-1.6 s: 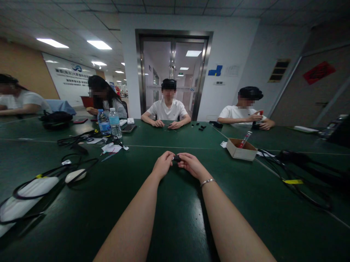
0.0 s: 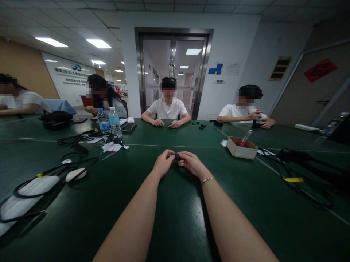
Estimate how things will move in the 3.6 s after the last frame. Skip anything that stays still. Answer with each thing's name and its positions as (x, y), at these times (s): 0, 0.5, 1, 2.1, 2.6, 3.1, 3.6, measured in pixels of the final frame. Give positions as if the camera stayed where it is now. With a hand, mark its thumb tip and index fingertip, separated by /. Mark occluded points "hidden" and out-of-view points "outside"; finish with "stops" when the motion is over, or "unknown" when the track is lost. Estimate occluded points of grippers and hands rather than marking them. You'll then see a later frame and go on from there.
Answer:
left hand: (173, 155)/(175, 155) (173, 155)/(175, 155) (173, 155)/(175, 155) (173, 152)/(173, 158) (171, 150)/(171, 164) (171, 151)/(171, 158) (172, 154)/(172, 155)

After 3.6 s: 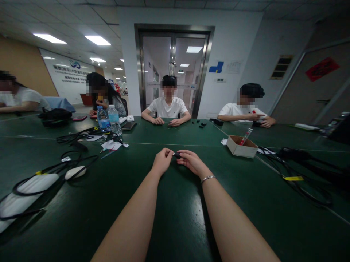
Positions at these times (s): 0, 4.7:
right hand: (179, 155)/(178, 152) (190, 151)/(187, 150)

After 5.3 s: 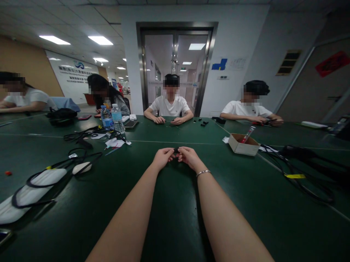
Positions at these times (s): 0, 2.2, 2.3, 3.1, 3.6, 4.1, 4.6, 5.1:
left hand: (175, 150)/(175, 150) (168, 147)/(168, 150) (168, 147)/(168, 150) (172, 150)/(168, 149) (171, 150)/(168, 148) (170, 149)/(169, 148) (169, 147)/(166, 155) (168, 146)/(165, 157)
right hand: (177, 149)/(177, 150) (177, 149)/(176, 150) (177, 149)/(176, 150) (178, 148)/(176, 151) (177, 146)/(175, 153) (175, 153)/(173, 149) (175, 156)/(174, 149) (175, 157)/(173, 150)

